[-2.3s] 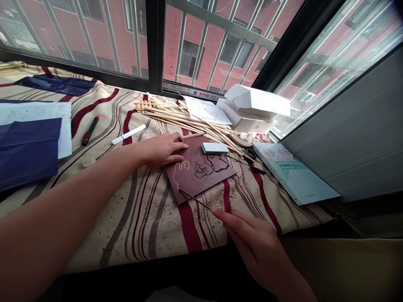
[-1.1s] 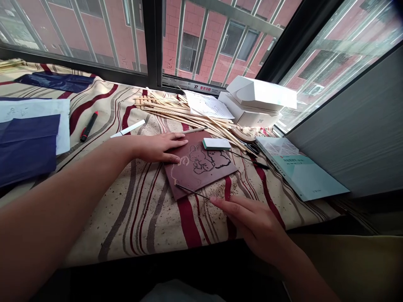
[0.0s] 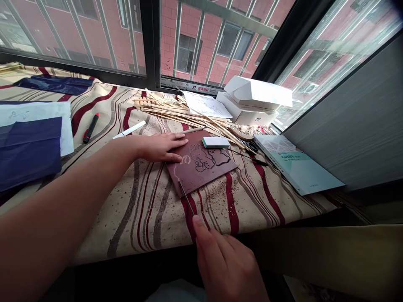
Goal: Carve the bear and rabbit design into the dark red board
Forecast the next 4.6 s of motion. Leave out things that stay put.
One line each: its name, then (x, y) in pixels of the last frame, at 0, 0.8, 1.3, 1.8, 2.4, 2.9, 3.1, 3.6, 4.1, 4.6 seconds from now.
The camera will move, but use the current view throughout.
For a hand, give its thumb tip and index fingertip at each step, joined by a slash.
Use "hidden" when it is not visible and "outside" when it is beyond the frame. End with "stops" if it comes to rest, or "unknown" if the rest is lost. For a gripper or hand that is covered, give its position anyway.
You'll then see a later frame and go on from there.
thin metal carving tool: (189, 203) (187, 205) (182, 202) (182, 201) (199, 196) (202, 190) (203, 188) (201, 185) (203, 186) (200, 186)
right hand: (202, 237)/(192, 215) (202, 239)/(189, 217) (191, 241)/(182, 218) (191, 239)/(183, 216) (229, 214)/(210, 206) (230, 200)/(214, 197) (227, 195)/(213, 193) (225, 190)/(213, 190) stops

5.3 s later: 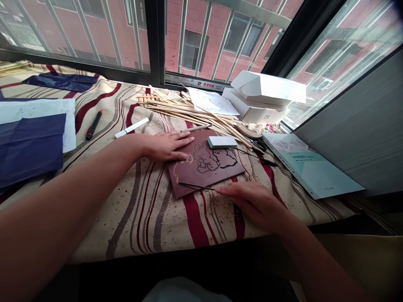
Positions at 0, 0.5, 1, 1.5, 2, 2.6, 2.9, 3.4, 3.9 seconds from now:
thin metal carving tool: (201, 187) (189, 190) (202, 189) (209, 189) (198, 199) (193, 200) (196, 202) (193, 199) (193, 191)
left hand: (190, 157)/(192, 138) (189, 157)/(192, 138) (190, 157)/(192, 138) (190, 157)/(193, 138) (189, 157)/(192, 137) (189, 156)/(191, 138) (190, 154)/(190, 137) (193, 148)/(192, 134) (193, 140)/(191, 135)
right hand: (229, 195)/(215, 194) (224, 199)/(210, 198) (230, 197)/(216, 196) (233, 198)/(218, 198) (233, 219)/(211, 207) (227, 239)/(201, 215) (224, 244)/(201, 216) (225, 242)/(202, 217) (224, 228)/(201, 206)

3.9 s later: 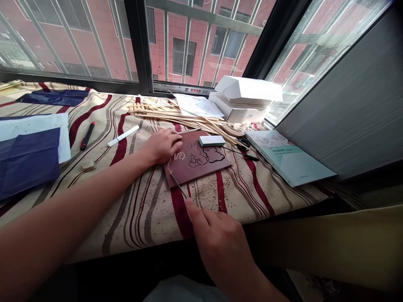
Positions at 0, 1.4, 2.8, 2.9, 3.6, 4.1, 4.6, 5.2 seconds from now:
thin metal carving tool: (181, 189) (187, 189) (197, 181) (196, 181) (194, 180) (193, 182) (190, 185) (184, 184)
left hand: (182, 143)/(181, 138) (174, 176)/(185, 149) stops
right hand: (208, 218)/(188, 202) (213, 228)/(193, 204) (221, 191)/(206, 188) (220, 190)/(205, 188) (218, 192)/(203, 188) (218, 198)/(201, 192) (217, 205)/(198, 195) (208, 210)/(191, 197)

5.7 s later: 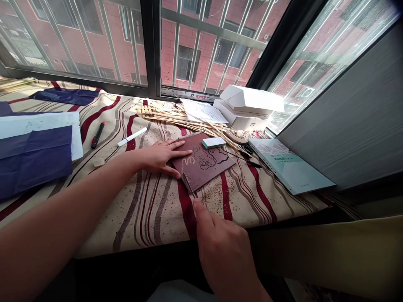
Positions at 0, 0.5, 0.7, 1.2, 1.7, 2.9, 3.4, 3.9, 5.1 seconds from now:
thin metal carving tool: (190, 188) (188, 184) (190, 184) (194, 182) (193, 182) (197, 177) (197, 179) (199, 179) (194, 173)
left hand: (181, 177)/(191, 152) (183, 178)/(192, 152) (184, 178)/(192, 152) (187, 179)/(192, 152) (189, 179)/(193, 152) stops
right hand: (209, 218)/(194, 200) (207, 217)/(193, 197) (209, 217)/(194, 198) (210, 219)/(197, 196) (207, 219)/(196, 196) (216, 200)/(203, 188) (213, 203)/(200, 186) (218, 200)/(203, 187) (210, 200)/(199, 185)

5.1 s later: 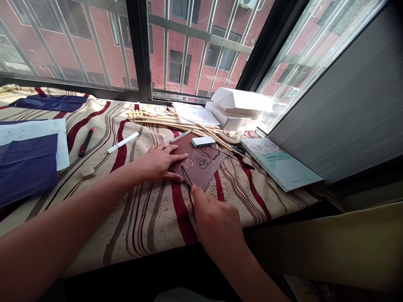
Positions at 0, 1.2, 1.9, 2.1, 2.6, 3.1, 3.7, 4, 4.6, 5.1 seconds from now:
thin metal carving tool: (188, 178) (187, 183) (194, 181) (195, 183) (194, 189) (193, 188) (199, 194) (200, 192) (200, 192) (196, 189)
right hand: (205, 204)/(193, 190) (200, 207)/(189, 191) (214, 200)/(200, 191) (215, 201)/(202, 191) (217, 215)/(200, 201) (217, 219)/(200, 203) (224, 217)/(208, 206) (226, 212)/(208, 202) (225, 215)/(206, 202) (223, 216)/(205, 203)

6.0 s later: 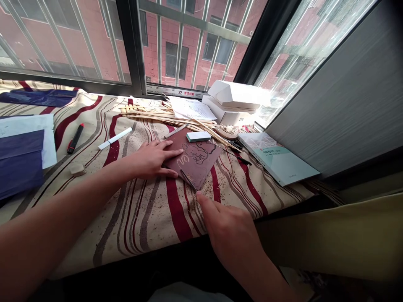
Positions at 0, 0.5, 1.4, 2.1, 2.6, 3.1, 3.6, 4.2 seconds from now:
thin metal carving tool: (190, 182) (189, 182) (188, 184) (187, 179) (204, 184) (207, 179) (203, 181) (198, 180)
right hand: (219, 211)/(200, 198) (214, 214)/(196, 197) (203, 223)/(190, 197) (208, 219)/(192, 194) (231, 201)/(213, 195) (233, 183)/(218, 185) (227, 185)/(214, 187) (226, 190)/(211, 189)

